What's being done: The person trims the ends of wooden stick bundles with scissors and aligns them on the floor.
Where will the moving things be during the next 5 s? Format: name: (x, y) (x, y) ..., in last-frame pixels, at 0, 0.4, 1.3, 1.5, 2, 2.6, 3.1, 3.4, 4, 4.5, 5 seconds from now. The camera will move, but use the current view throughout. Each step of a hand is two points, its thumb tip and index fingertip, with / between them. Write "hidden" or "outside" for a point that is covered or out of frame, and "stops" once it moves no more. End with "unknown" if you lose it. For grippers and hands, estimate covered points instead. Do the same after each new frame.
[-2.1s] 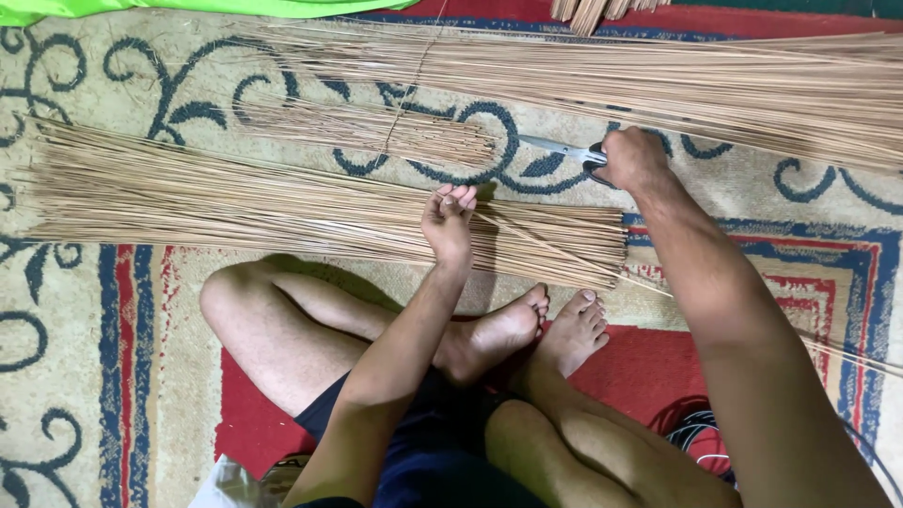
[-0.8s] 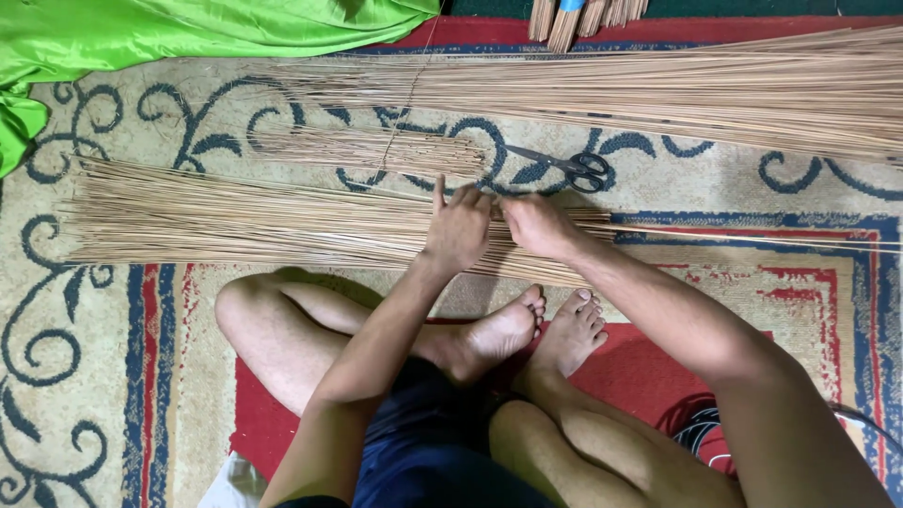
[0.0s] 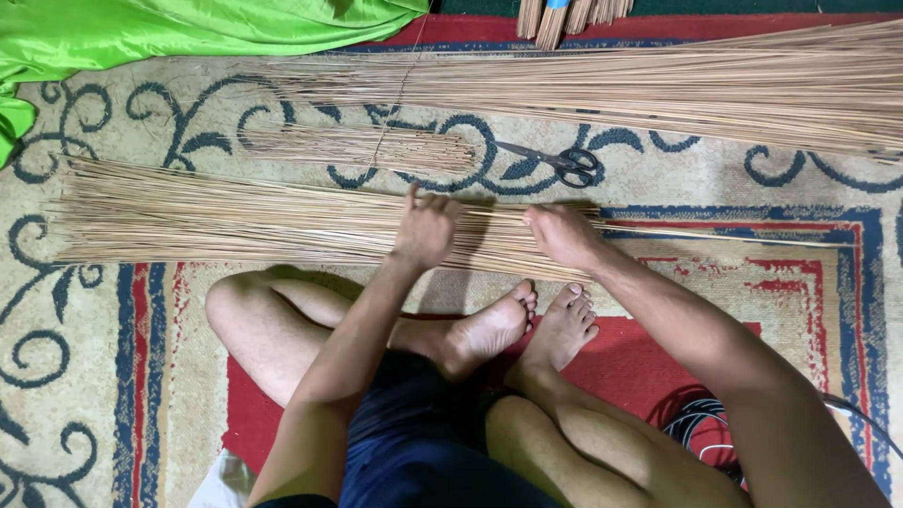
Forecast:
few long thin wooden sticks: (578, 223) (526, 214) (367, 208) (362, 209) (330, 197) (341, 206) hidden hidden hidden hidden hidden
left hand: (454, 222)/(455, 219) (460, 223)/(459, 223) (439, 221)/(436, 220) (454, 227)/(451, 226) (460, 209)/(471, 209) (476, 226)/(484, 221) (479, 230)/(480, 220) (481, 226)/(474, 194) (468, 213)/(458, 187) (461, 213)/(451, 192) (459, 204)/(455, 188)
right hand: (534, 226)/(530, 229) (536, 231)/(532, 231) (557, 230)/(553, 227) (544, 232)/(538, 233) (593, 211)/(580, 209) (595, 231)/(591, 227) (605, 217)/(602, 213) (628, 201)/(617, 206) (592, 215)/(590, 204) (580, 212)/(580, 208) (590, 204)/(596, 204)

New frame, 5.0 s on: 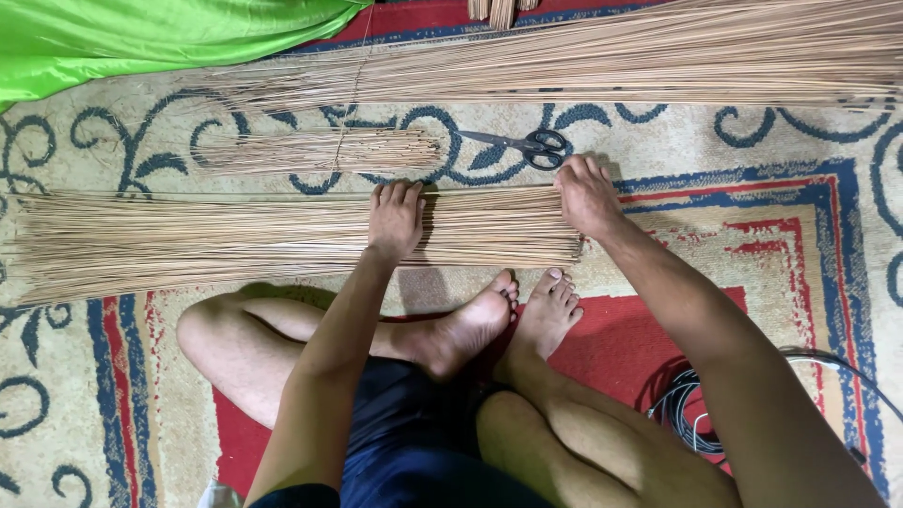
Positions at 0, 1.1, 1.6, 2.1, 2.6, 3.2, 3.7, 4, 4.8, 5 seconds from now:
thin curved stick offcut: (354, 89) (354, 89) (354, 89) (346, 98) (367, 139) (360, 133) hidden hidden hidden hidden
left hand: (425, 202)/(420, 186) (428, 211)/(422, 194) (410, 202)/(403, 196) (339, 180)/(327, 180) (336, 184)/(336, 183) (360, 174)/(359, 163) (335, 162)/(343, 155) (363, 140)/(368, 129) (380, 91)/(381, 93) (374, 89)/(378, 85)
right hand: (558, 187)/(564, 186) (574, 184)/(573, 170) (564, 183)/(576, 165) (521, 182)/(520, 162) (477, 155)/(476, 124) (452, 158)/(456, 155) (450, 145)/(452, 126) (467, 105)/(470, 91) (458, 88)/(461, 84) (462, 89)/(464, 81)

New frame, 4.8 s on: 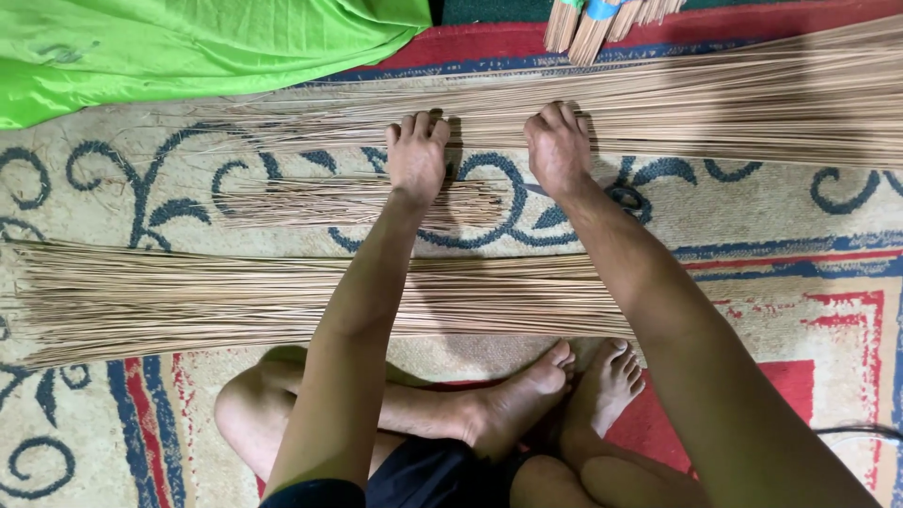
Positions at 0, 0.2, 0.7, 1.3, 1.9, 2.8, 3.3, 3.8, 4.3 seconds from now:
few long thin wooden sticks: hidden hidden (627, 212) (712, 255) (641, 257) (451, 293) (381, 299) (368, 295) (364, 295)
left hand: (438, 140)/(439, 143) (433, 142)/(439, 139) (496, 229)/(500, 224) (542, 275)/(543, 271) (483, 277)/(478, 274) (530, 294)/(529, 289) (533, 291)/(528, 287) stops
right hand: (527, 137)/(532, 134) (532, 139)/(537, 132) (525, 225)/(526, 223) (588, 271)/(583, 271) (633, 264)/(628, 258) (625, 283)/(619, 278) (647, 277)/(642, 277) (637, 288)/(643, 288) (627, 287)/(632, 287)

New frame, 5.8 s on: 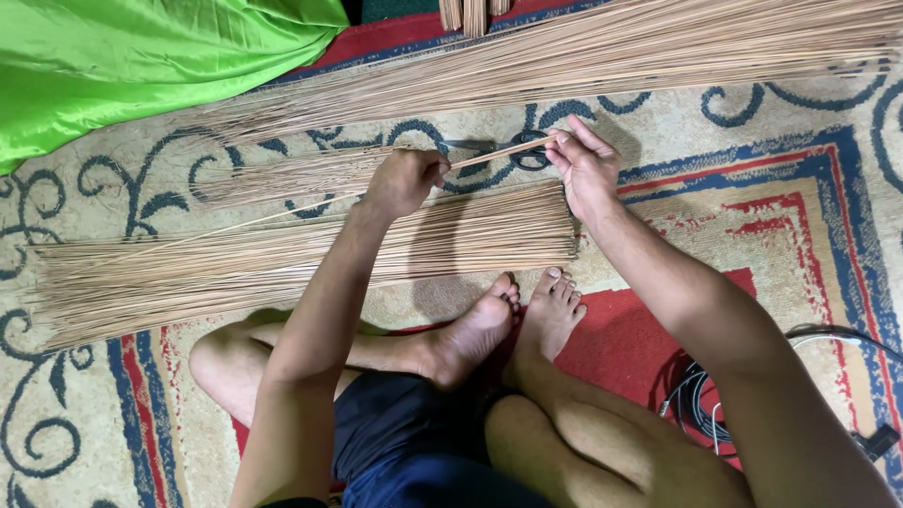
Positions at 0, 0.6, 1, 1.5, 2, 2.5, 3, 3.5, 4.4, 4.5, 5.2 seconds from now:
few long thin wooden sticks: (303, 209) (306, 221) (317, 221) (368, 221) (397, 206) (479, 191) (534, 185) (547, 186) (635, 220) (639, 220) (626, 217)
left hand: (444, 171)/(448, 174) (446, 177)/(453, 184) (451, 187)/(453, 195) (464, 212)/(463, 214) (446, 208)/(456, 207) (417, 217)/(427, 215) (412, 219)/(419, 216) (420, 218)/(426, 214) (421, 229)/(431, 226) (424, 228)/(434, 224) (398, 197)/(396, 177)
right hand: (559, 137)/(571, 115) (563, 135)/(576, 115) (567, 133)/(583, 100) (506, 204)/(500, 207) (491, 208)/(488, 210) (519, 202)/(515, 200) (539, 196)/(538, 197) (531, 196)/(530, 198) (491, 226)/(491, 229) (473, 224)/(473, 228) (454, 201)/(452, 212)

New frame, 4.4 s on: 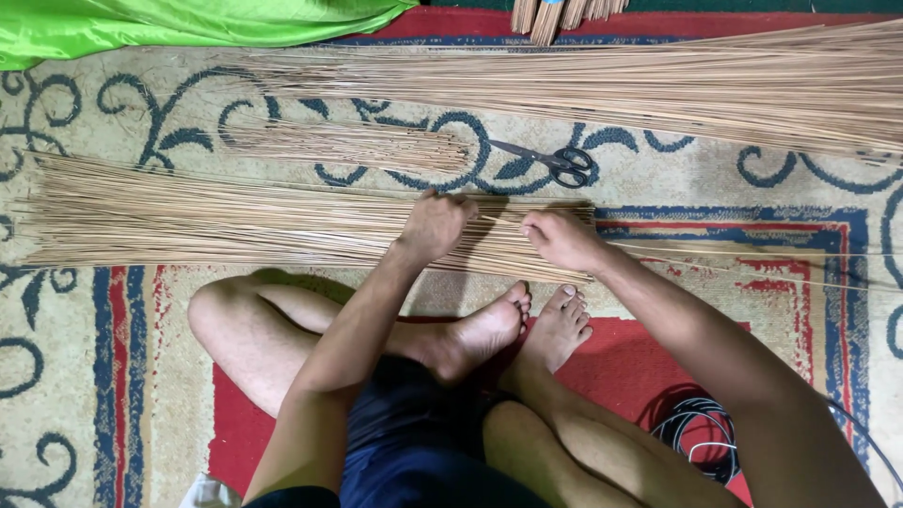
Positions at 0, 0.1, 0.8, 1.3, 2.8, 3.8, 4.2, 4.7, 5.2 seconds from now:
black-handled scissors: (549, 161) (549, 161) (549, 161) (545, 158) (458, 159) (443, 148) stops
few long thin wooden sticks: (670, 257) (674, 258) (669, 253) (672, 247) (636, 243) (630, 247) (629, 245) stops
left hand: (456, 222)/(466, 221) (460, 221)/(470, 220) (446, 186)/(447, 166) (438, 177)/(442, 163) (438, 174)/(444, 163) (446, 167)/(454, 159) (448, 167)/(456, 162) (442, 175)/(450, 167) (438, 181)/(435, 163)
right hand: (527, 234)/(526, 236) (510, 228)/(509, 232) (500, 202)/(495, 212) (545, 176)/(547, 171) (489, 171)/(501, 158) (460, 170)/(488, 154) (459, 168)/(487, 151) (464, 155)/(483, 147) (463, 163)/(478, 149)

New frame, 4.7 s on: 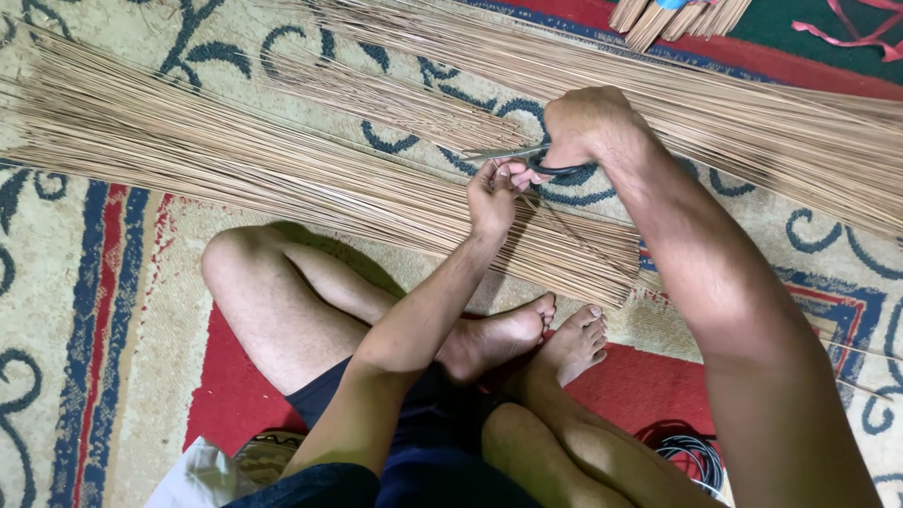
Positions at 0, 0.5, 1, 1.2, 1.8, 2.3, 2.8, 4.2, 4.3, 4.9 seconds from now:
black-handled scissors: (533, 154) (523, 147) (606, 165) (608, 161) (624, 168) stops
few long thin wooden sticks: (691, 286) (689, 284) (700, 300) (700, 292) (699, 272) (711, 279) (684, 264) (442, 182) (434, 180) (396, 169)
left hand: (506, 168)/(516, 162) (498, 172)/(501, 153) (490, 171)/(496, 156) (489, 167)/(497, 154) (442, 131)/(444, 118) (545, 220)/(553, 220) (485, 196)/(481, 193) (478, 210)/(488, 209) (470, 210)/(481, 210) (516, 210)/(533, 208)
right hand: (555, 162)/(577, 158) (541, 165)/(562, 155) (626, 194)/(629, 175) (615, 176)/(615, 165) (585, 216)/(578, 224) (575, 231)/(563, 230) (620, 249)/(610, 245) (614, 239)/(612, 236) (618, 243)/(615, 241) (650, 243)/(641, 243)

